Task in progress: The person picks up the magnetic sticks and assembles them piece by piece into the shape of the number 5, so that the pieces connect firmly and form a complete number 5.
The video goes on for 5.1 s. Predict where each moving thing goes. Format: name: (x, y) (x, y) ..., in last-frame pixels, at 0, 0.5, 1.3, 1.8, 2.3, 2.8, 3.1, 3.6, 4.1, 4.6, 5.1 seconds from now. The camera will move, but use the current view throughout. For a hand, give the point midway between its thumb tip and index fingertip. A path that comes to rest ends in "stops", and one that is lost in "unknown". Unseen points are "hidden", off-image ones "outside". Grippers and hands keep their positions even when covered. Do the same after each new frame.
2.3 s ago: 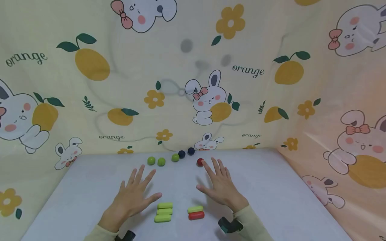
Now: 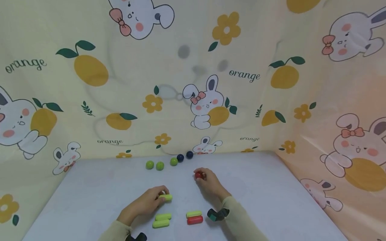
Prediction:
red magnetic ball: (198, 175) (192, 187) (185, 193) (184, 195) (187, 193) stops
lime green magnetic stick: (165, 197) (168, 195) (171, 194) (173, 195) (176, 193) stops
left hand: (171, 197) (173, 194) (176, 194) (179, 195) (177, 192) (175, 192) (173, 190) (167, 186) (158, 177) (152, 166) (150, 161)
right hand: (200, 176) (193, 187) (186, 194) (185, 195) (187, 192) stops

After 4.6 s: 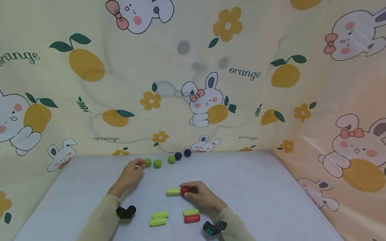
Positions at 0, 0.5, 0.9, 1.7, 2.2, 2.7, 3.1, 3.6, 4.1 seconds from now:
green magnetic ball: (147, 163) (147, 163) (147, 162) (148, 175) (151, 188) (152, 189) (153, 189) (155, 191) (157, 191)
left hand: (149, 165) (148, 159) (151, 160) (152, 175) (156, 188) (158, 189) (158, 190) (160, 191) (163, 191)

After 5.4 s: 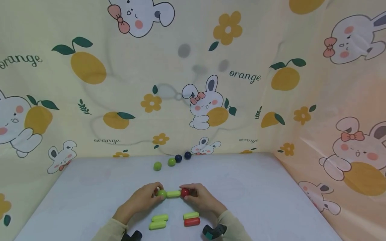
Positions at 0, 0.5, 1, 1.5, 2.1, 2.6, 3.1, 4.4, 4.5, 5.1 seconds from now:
red magnetic ball: (185, 193) (188, 187) stops
lime green magnetic stick: (174, 194) (178, 188) stops
green magnetic ball: (162, 194) (166, 189) stops
lime green magnetic stick: (160, 218) (160, 218) (160, 218) (160, 218) (160, 217) (160, 217) (159, 214) (167, 201) stops
left hand: (167, 194) (164, 190) (163, 195) (166, 208) (165, 217) (165, 218) (164, 214) (172, 200) stops
right hand: (185, 192) (189, 186) stops

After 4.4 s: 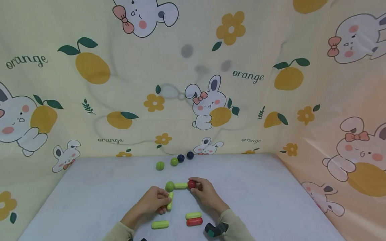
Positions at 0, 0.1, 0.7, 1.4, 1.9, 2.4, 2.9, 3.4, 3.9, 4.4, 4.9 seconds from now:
left hand: (174, 199) (174, 199) (173, 198) (172, 196) (173, 196) (172, 196) (170, 195) (163, 179) (160, 171) (159, 167) (158, 165)

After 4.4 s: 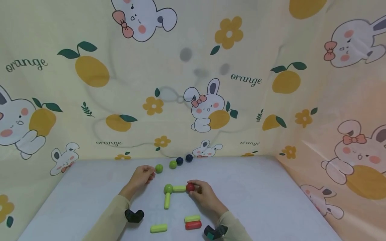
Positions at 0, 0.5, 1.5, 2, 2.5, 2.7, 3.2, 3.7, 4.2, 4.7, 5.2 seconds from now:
green magnetic ball: (159, 169) (159, 169) (159, 168) (158, 171) (159, 173) (158, 175) (157, 184) (159, 195) (166, 204) (167, 210) (167, 212)
left hand: (158, 170) (157, 168) (164, 168) (164, 170) (164, 172) (163, 174) (163, 184) (166, 195) (172, 202) (172, 210) (173, 211)

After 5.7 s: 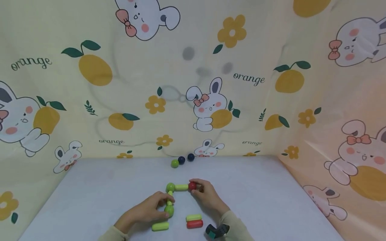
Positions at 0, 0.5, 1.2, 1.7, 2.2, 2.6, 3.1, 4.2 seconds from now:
right hand: (194, 186) (194, 186) (194, 185) (194, 184) (194, 183) (198, 183) (200, 189) (197, 215)

